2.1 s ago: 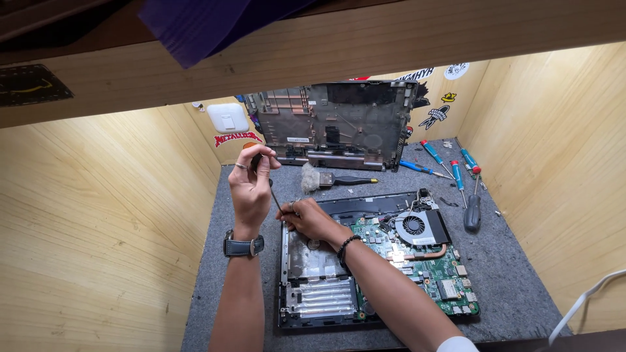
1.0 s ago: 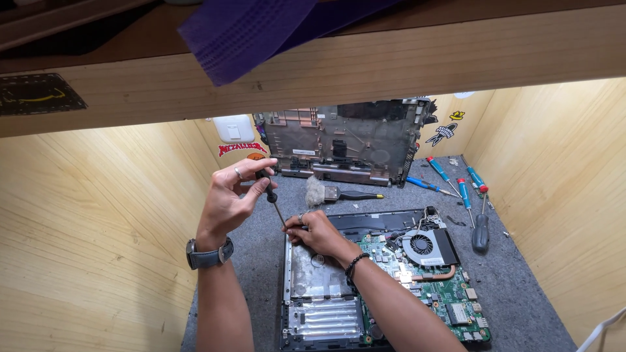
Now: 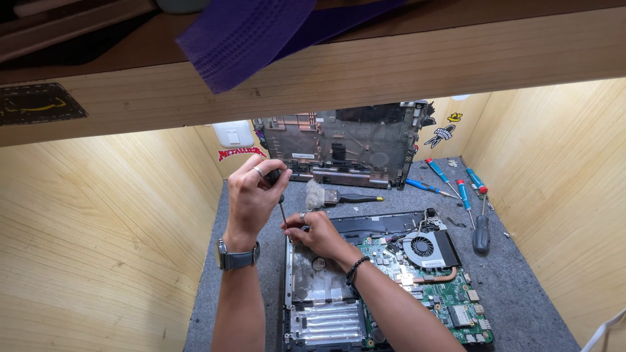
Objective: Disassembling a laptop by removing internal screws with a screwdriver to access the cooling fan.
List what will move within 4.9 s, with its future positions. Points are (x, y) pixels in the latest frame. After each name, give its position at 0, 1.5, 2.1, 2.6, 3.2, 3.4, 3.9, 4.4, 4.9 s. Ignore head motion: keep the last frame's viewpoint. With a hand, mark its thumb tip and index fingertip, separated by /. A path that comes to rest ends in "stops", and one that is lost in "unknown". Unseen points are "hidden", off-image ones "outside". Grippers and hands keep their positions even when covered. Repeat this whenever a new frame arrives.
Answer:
black-handled screwdriver: (279, 195) (280, 196) (282, 197) (276, 200) (283, 200) (284, 197) (275, 201) (275, 200) (258, 199)
left hand: (291, 173)/(289, 166) (280, 188)/(291, 162) (281, 187)/(284, 160) (290, 190)/(285, 170) (285, 188)/(288, 167) (279, 184)/(285, 162) (288, 187)/(287, 167) (287, 187)/(283, 169) (268, 183)/(259, 165)
right hand: (287, 230)/(282, 229) (288, 230)/(281, 224) (286, 231)/(281, 230) (286, 232)/(280, 226) (286, 232)/(280, 224) (289, 229)/(278, 219) (287, 230)/(279, 219) (287, 232)/(280, 216) (288, 244)/(284, 238)

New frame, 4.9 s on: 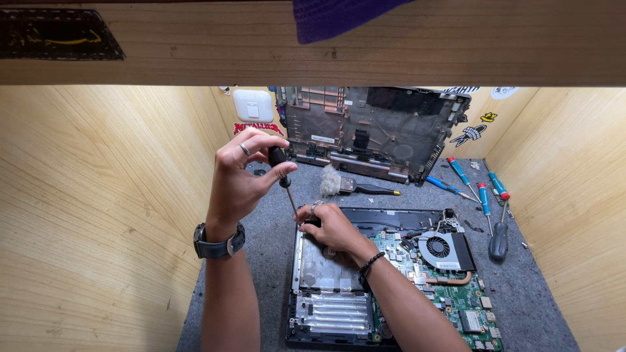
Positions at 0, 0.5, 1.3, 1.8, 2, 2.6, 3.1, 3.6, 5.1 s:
black-handled screwdriver: (284, 180) (267, 181) (216, 194) (201, 264) (197, 267) (197, 269) (213, 263) (240, 246) (283, 164)
left hand: (297, 164)/(289, 143) (281, 163)/(270, 142) (233, 174)/(211, 156) (210, 246)/(190, 219) (199, 255)/(183, 235) (200, 252)/(180, 229) (206, 254)/(174, 230) (220, 238)/(191, 222) (289, 146)/(279, 118)
right hand: (300, 229)/(297, 223) (292, 236)/(289, 232) (284, 246)/(278, 245) (287, 235)/(281, 233) (292, 234)/(287, 232) (297, 232)/(292, 231) (286, 255)/(276, 247) (291, 247)/(284, 254) (300, 227)/(301, 221)

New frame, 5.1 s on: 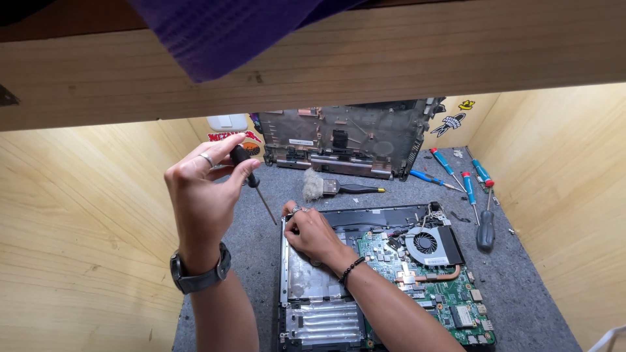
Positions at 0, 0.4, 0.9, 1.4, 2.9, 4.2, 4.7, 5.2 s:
black-handled screwdriver: (251, 179) (247, 184) (253, 186) (265, 179) (237, 185) (234, 189) (236, 194) (289, 218)
left hand: (256, 159)/(242, 132) (252, 164)/(237, 135) (260, 165)/(246, 136) (269, 160)/(259, 135) (225, 170)/(205, 143) (221, 174)/(205, 146) (227, 177)/(204, 152) (278, 201)/(253, 167)
right hand: (285, 235)/(285, 229) (285, 228)/(286, 230) (286, 229)/(289, 227) (292, 226)/(290, 221) (295, 219)/(286, 214) (283, 237)/(282, 238) (273, 247)/(270, 230) (397, 191)/(395, 180)

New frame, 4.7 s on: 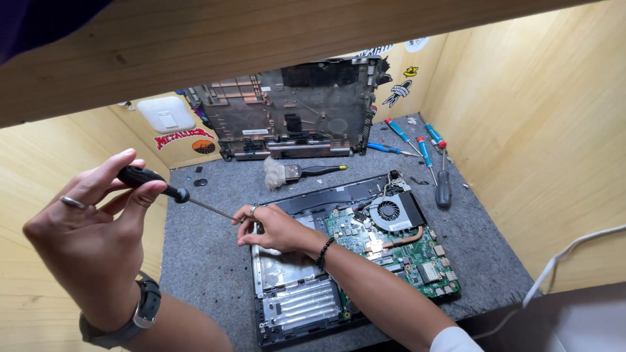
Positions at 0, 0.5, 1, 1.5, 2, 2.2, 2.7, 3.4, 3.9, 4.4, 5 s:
black-handled screwdriver: (177, 194) (231, 209) (311, 214) (315, 212) (312, 215) (310, 214) (307, 213) (307, 213) (309, 212) (313, 212) (317, 212)
left hand: (164, 178)/(130, 155) (216, 194)/(181, 162) (329, 208)/(320, 175) (330, 206)/(324, 183) (326, 208)/(320, 187) (326, 206)/(319, 187) (324, 206)/(316, 187) (322, 207)/(317, 188) (322, 206)/(317, 190) (326, 210)/(321, 189) (323, 203)/(317, 191)
right hand: (239, 242)/(234, 225) (351, 166)/(347, 155) (429, 165)/(429, 166) (427, 164)/(428, 171) (428, 166)/(433, 181) (428, 165)/(429, 170) (427, 165)/(428, 169) (427, 166)/(428, 169) (428, 166)/(429, 170) (471, 150)/(458, 157) (464, 154)/(454, 157)

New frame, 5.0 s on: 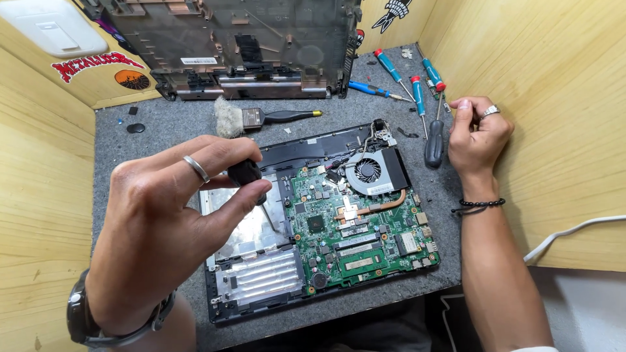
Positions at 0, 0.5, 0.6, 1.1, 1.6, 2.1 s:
black-handled screwdriver: (257, 194) (249, 188) (247, 189) (191, 181) (139, 176) (137, 182)
left hand: (268, 179)/(256, 163) (259, 187)/(248, 161) (256, 187)/(244, 163) (196, 179)/(184, 158) (131, 174)/(116, 154) (134, 184)/(118, 163)
right hand: (467, 102)/(453, 106) (465, 103)/(452, 107) (466, 103)/(453, 106) (420, 132)/(410, 118) (439, 143)/(413, 118) (397, 107)/(399, 102)

